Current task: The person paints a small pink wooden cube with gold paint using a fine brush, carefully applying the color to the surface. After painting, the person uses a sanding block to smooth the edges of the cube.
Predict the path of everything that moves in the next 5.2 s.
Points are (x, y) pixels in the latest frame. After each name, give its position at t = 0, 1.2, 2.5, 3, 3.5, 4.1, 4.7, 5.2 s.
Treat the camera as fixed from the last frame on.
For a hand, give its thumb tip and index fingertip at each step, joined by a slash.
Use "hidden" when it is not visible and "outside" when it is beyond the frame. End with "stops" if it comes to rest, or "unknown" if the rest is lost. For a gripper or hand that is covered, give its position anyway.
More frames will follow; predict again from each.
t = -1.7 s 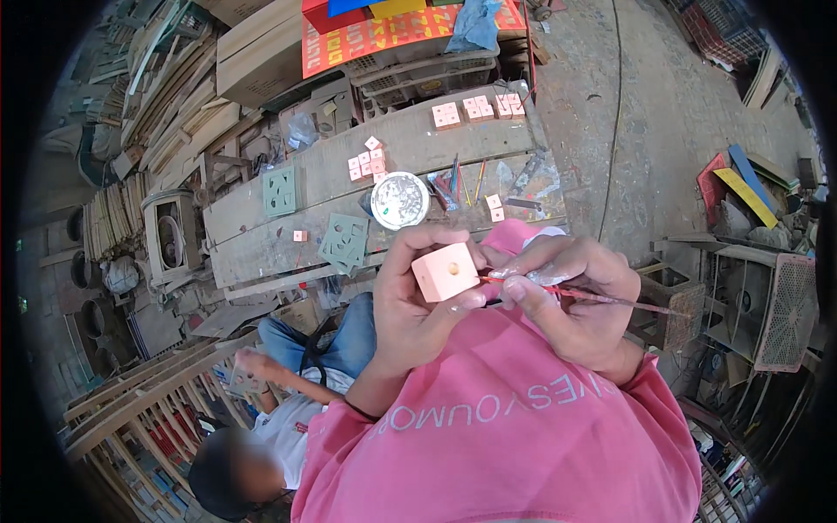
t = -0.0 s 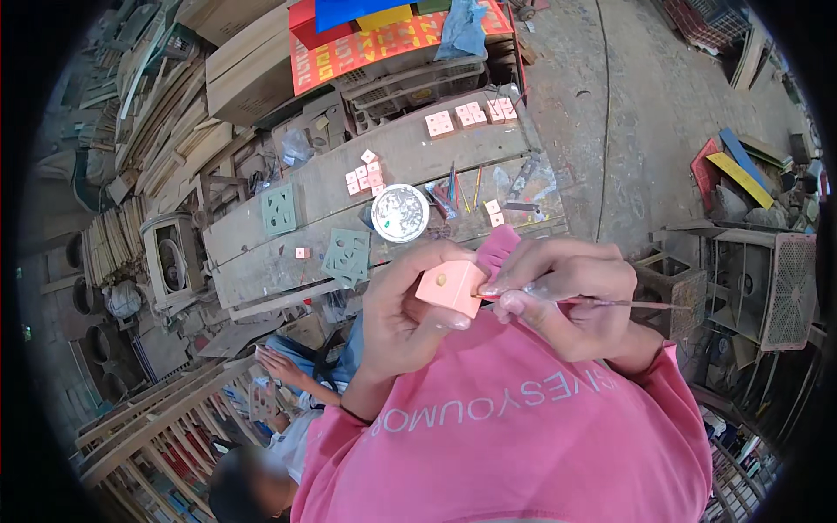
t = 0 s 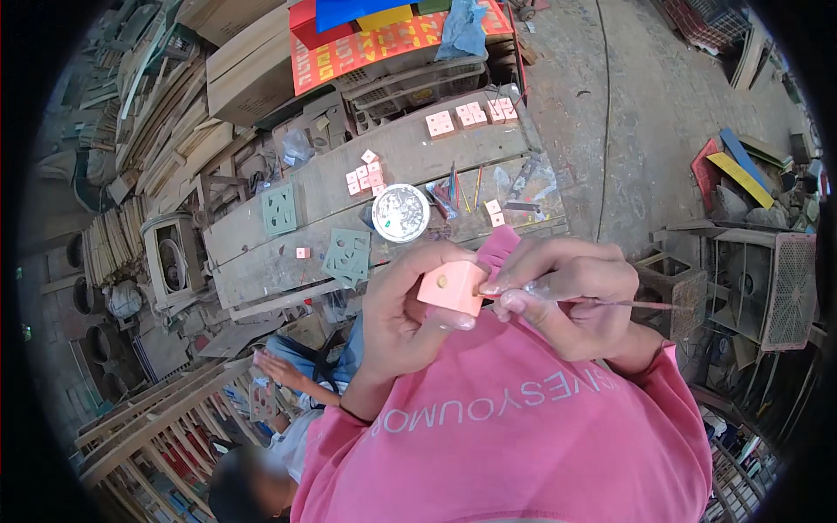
small pink wooden cube: (451, 288) (480, 324) (495, 334) (478, 320) (484, 312) (465, 270) (456, 273) (452, 284)
thin red paintbrush: (582, 301) (631, 300) (606, 357) (599, 344) (596, 341) (597, 300) (578, 288) (585, 309)
left hand: (478, 311)/(467, 252) (512, 331)/(496, 287) (508, 342)/(511, 306) (519, 369)/(500, 319) (444, 269)/(510, 302) (419, 259)/(470, 241) (468, 305)/(444, 236) (469, 314)/(446, 244)
right hand: (514, 295)/(534, 306) (583, 300)/(605, 305) (541, 342)/(551, 346) (561, 344)/(588, 338) (537, 329)/(563, 328) (542, 290)/(574, 289) (518, 287)/(547, 275) (509, 300)/(540, 291)

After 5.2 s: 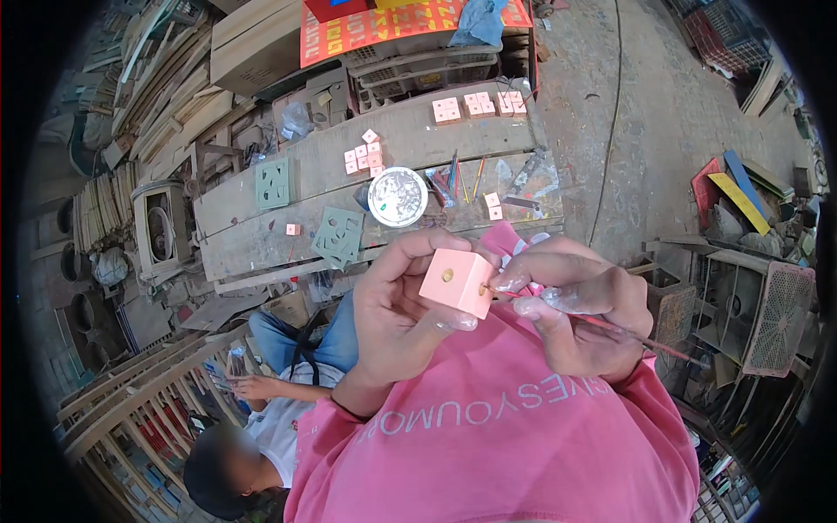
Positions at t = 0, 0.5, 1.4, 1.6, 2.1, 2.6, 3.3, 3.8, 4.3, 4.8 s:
small pink wooden cube: (456, 282) (456, 298) (469, 311) (466, 315) (467, 322) (472, 327) (478, 324) (481, 329) (489, 333) (499, 323)
thin red paintbrush: (595, 323) (607, 320) (608, 343) (601, 336) (605, 309) (597, 329) (609, 343) (600, 366) (612, 360) (614, 361)
left hand: (473, 316)/(452, 239) (474, 328)/(449, 256) (486, 335)/(461, 274) (485, 332)/(458, 280) (490, 343)/(461, 287) (492, 325)/(459, 299) (494, 327)/(465, 321) (514, 348)/(467, 337) (484, 352)/(480, 347) (516, 321)/(504, 311)
right hand: (517, 306)/(552, 300) (528, 312)/(569, 311) (532, 318)/(570, 325) (535, 314)/(566, 325) (543, 313)/(575, 302) (539, 319)/(572, 320) (537, 334)/(570, 329) (531, 344)/(576, 350) (542, 349)/(586, 341) (547, 333)/(588, 333)

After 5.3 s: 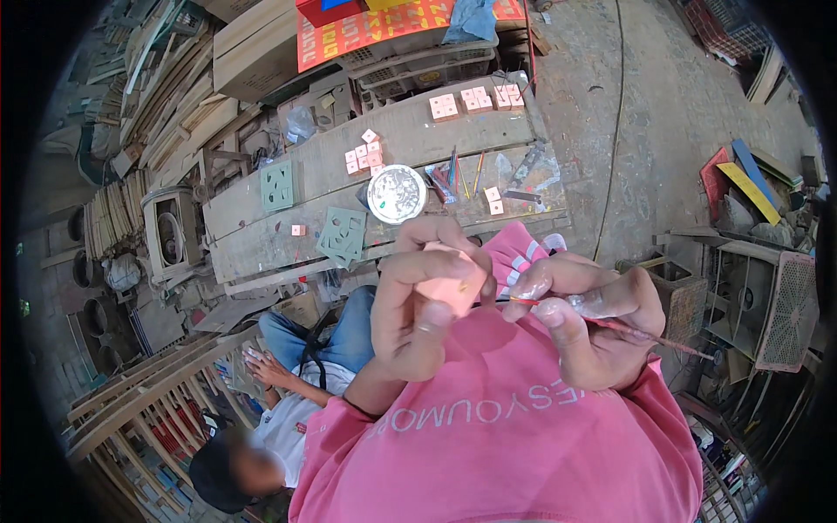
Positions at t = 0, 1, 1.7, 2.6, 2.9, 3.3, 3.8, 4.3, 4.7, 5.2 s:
small pink wooden cube: (451, 280) (461, 302) (464, 301) (460, 299) (453, 296) (454, 294) (462, 306) (462, 298) (450, 288) (436, 293)
thin red paintbrush: (608, 326) (585, 311) (597, 309) (592, 313) (585, 315) (589, 314) (592, 318) (590, 322) (587, 277) (610, 268)
left hand: (474, 317)/(445, 248) (474, 299)/(465, 278) (482, 300)/(464, 276) (481, 319)/(452, 258) (475, 324)/(450, 255) (468, 319)/(458, 253) (453, 308)/(483, 276) (465, 309)/(478, 261) (459, 315)/(456, 255) (437, 317)/(437, 255)
right hand: (534, 317)/(574, 302) (522, 303)/(560, 307) (529, 301)/(566, 298) (525, 302)/(557, 296) (510, 306)/(546, 299) (511, 298)/(552, 298) (516, 310)/(540, 309) (514, 292)/(541, 303) (523, 281)/(559, 276) (567, 247)/(602, 252)

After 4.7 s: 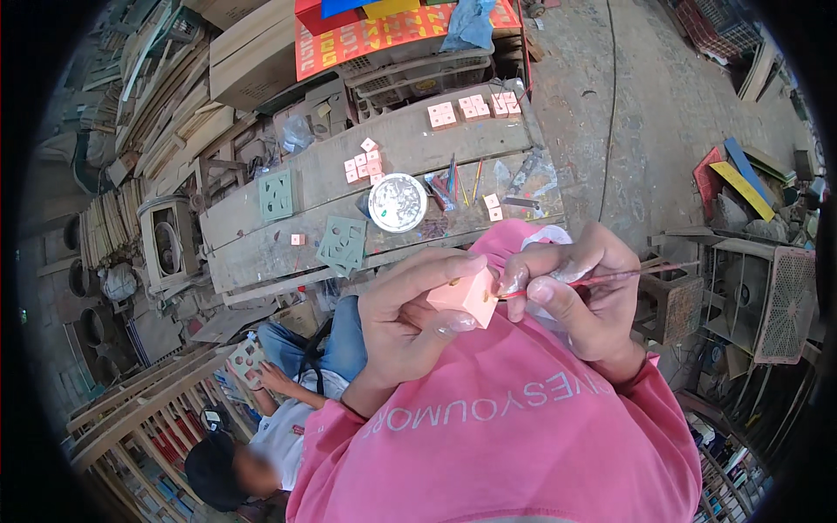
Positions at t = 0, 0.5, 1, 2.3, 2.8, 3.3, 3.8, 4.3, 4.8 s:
small pink wooden cube: (466, 294) (454, 299) (451, 280) (453, 291) (454, 287) (459, 293) (450, 281) (451, 270) (454, 288)
thin red paintbrush: (595, 280) (616, 270) (601, 296) (587, 294) (576, 287) (614, 253) (601, 260) (582, 264) (587, 267)
left hand: (474, 320)/(471, 262) (457, 322)/(453, 262) (419, 301)/(443, 239) (445, 288)/(467, 258) (449, 292)/(462, 253) (430, 281)/(473, 257) (401, 258)/(450, 247) (404, 249)/(443, 238) (404, 286)/(450, 243)
right hand: (536, 285)/(569, 279) (576, 252)/(607, 255) (541, 286)/(573, 282) (514, 290)/(555, 283) (506, 286)/(535, 276) (573, 248)/(602, 244) (561, 255)/(591, 250) (549, 262)/(579, 255) (551, 265)/(581, 258)

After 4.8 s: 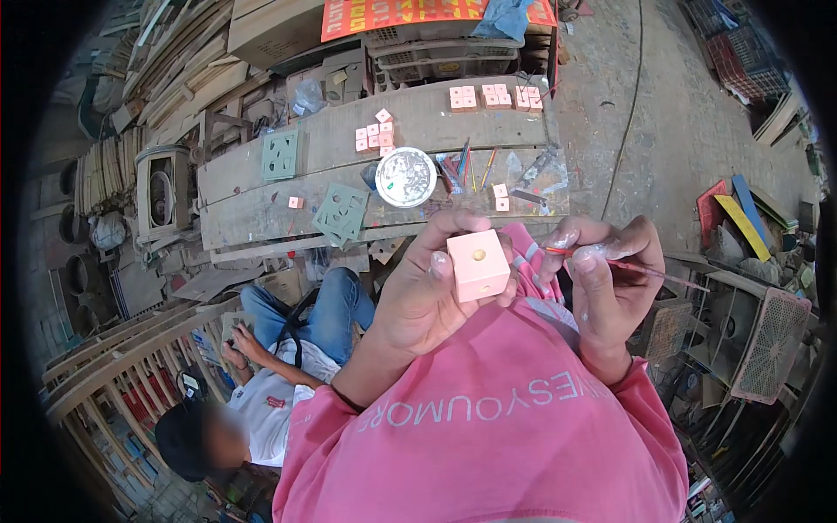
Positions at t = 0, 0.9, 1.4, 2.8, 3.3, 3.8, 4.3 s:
small pink wooden cube: (477, 265) (474, 276) (470, 245) (376, 255) (365, 295) (379, 317) hidden
thin red paintbrush: (615, 264) (603, 289) (624, 248) (485, 186) (464, 177) hidden hidden
left hand: (424, 255)/(478, 217) (463, 296)/(488, 234) (429, 215)/(469, 214) (362, 272)/(367, 235) (360, 300)/(358, 284) (364, 308)/(374, 306) (416, 325)/(421, 339)
right hand: (581, 256)/(609, 254) (538, 285)/(574, 279) (585, 236)/(611, 238) (474, 186)/(484, 182) (468, 180)/(467, 174) (477, 194)/(476, 194) (467, 307)/(472, 288)

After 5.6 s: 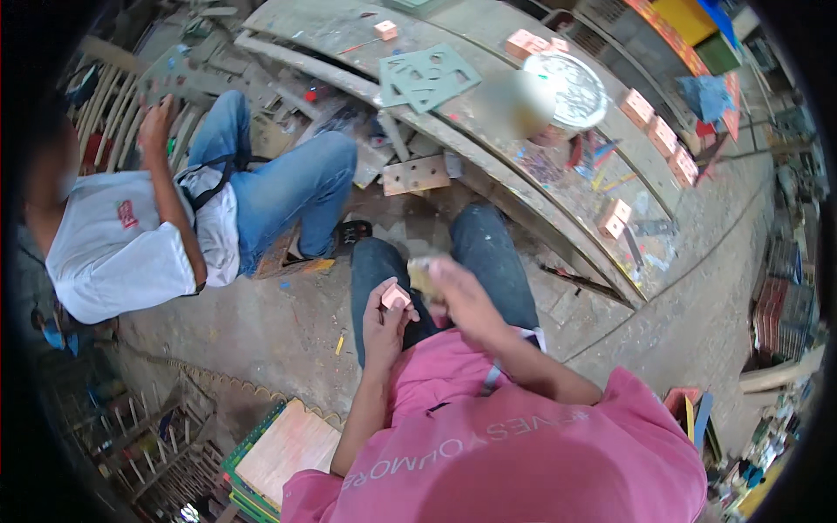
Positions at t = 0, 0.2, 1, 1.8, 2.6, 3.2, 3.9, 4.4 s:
small pink wooden cube: (395, 298) (458, 303) (544, 341) (569, 355) (562, 348) (571, 361) (563, 357) (570, 362)
yellow folded sandpaper: (424, 276) (486, 297) (565, 341) (599, 332) (645, 305) (619, 326) (591, 371) (601, 338)
left hand: (397, 302)/(394, 282) (460, 313)/(451, 286) (554, 349)/(552, 314) (567, 362)/(575, 327) (561, 365)/(569, 303) (566, 369)/(573, 326) stops
right hand: (429, 271)/(419, 265) (482, 320)/(477, 294) (578, 336)/(565, 340) (606, 344)/(583, 352) (652, 308)/(638, 299) (614, 321)/(602, 317) (594, 371)/(577, 373) (590, 354)/(580, 360)

